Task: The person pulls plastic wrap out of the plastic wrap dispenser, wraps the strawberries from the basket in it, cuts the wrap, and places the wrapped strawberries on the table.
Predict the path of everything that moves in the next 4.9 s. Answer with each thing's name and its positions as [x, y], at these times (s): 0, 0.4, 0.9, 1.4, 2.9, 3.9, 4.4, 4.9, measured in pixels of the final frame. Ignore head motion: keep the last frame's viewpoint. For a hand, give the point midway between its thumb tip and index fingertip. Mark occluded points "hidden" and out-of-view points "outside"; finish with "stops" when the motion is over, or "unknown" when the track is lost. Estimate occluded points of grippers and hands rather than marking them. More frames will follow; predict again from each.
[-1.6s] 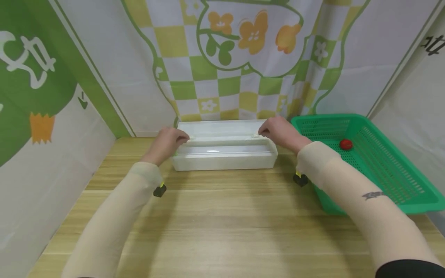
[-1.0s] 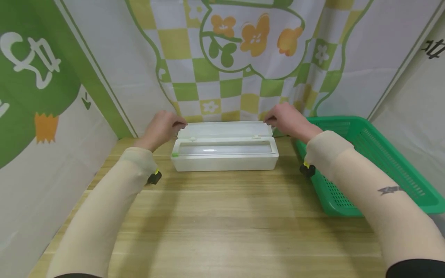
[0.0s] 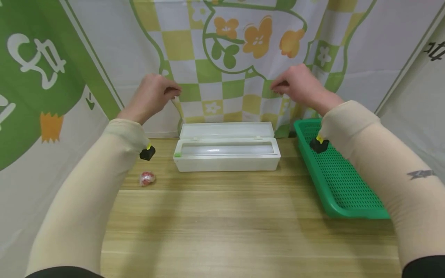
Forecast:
clear plastic wrap sheet: [227, 120] [226, 110] [227, 100] [227, 94] [225, 153] [226, 192] [226, 195] [226, 197]
left hand: [176, 94] [172, 79] [168, 56] [165, 46] [138, 153] [159, 239] [168, 247] [172, 244]
right hand: [266, 91] [267, 76] [274, 54] [279, 43] [302, 148] [285, 237] [275, 240] [272, 245]

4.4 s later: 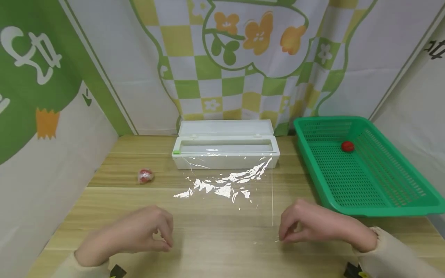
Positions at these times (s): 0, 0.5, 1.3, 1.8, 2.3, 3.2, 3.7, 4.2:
clear plastic wrap sheet: [225, 193] [226, 196] [224, 199] [224, 202] stops
left hand: [167, 246] [171, 243] [164, 252] [163, 255] [161, 254] [166, 254] stops
right hand: [275, 239] [271, 244] [270, 254] [283, 260] [286, 262] [307, 199] [325, 141] [330, 133]

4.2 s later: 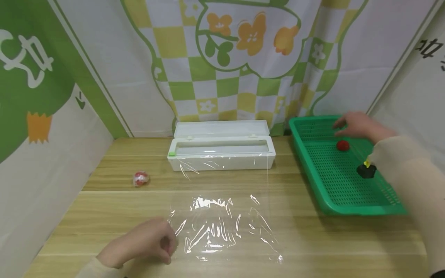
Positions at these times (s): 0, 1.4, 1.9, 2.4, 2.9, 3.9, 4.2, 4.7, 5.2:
red strawberry: [343, 146] hidden [337, 150] [336, 146] [338, 144] [337, 132] [325, 130] [293, 142] [266, 167]

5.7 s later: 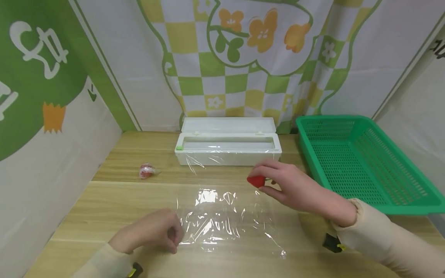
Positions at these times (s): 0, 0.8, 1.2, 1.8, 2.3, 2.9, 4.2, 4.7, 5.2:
red strawberry: [257, 181] [235, 208] [233, 222] [228, 232] stops
left hand: [169, 246] [169, 245] [169, 245] [169, 245] [169, 246] [170, 245] [177, 239] [180, 229] unknown
right hand: [248, 184] [228, 210] [224, 224] [220, 234] stops

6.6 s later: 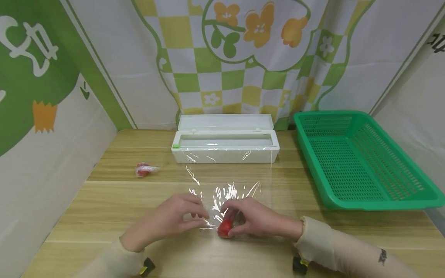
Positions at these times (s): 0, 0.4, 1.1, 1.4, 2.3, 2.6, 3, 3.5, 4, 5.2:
left hand: [202, 219] [217, 226] [223, 231] [224, 230] [223, 227] [222, 227] [222, 226] [222, 226] [222, 225] [222, 215]
right hand: [218, 221] [218, 219] [218, 220] [219, 219] [252, 237] [259, 236] [267, 230] [270, 219] [242, 245] [220, 224]

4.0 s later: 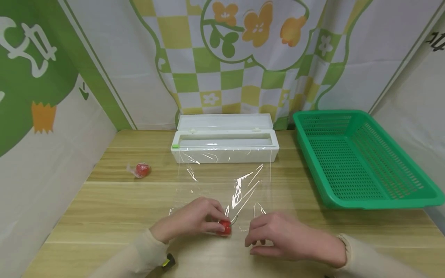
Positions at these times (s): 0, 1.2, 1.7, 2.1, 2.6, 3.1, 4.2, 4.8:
clear plastic wrap sheet: [224, 192] [223, 190] [224, 189] [224, 186] [224, 184] [225, 183] [225, 179] [224, 177]
red strawberry: [225, 227] [222, 223] [221, 221] [223, 218] [223, 215] [223, 212] [223, 203] [224, 200]
left hand: [222, 225] [222, 215] [213, 205] [216, 215] [218, 215] [219, 211] [219, 205] [220, 200]
right hand: [242, 245] [220, 223] [215, 221] [215, 218] [219, 213] [221, 205] [220, 204] [224, 197]

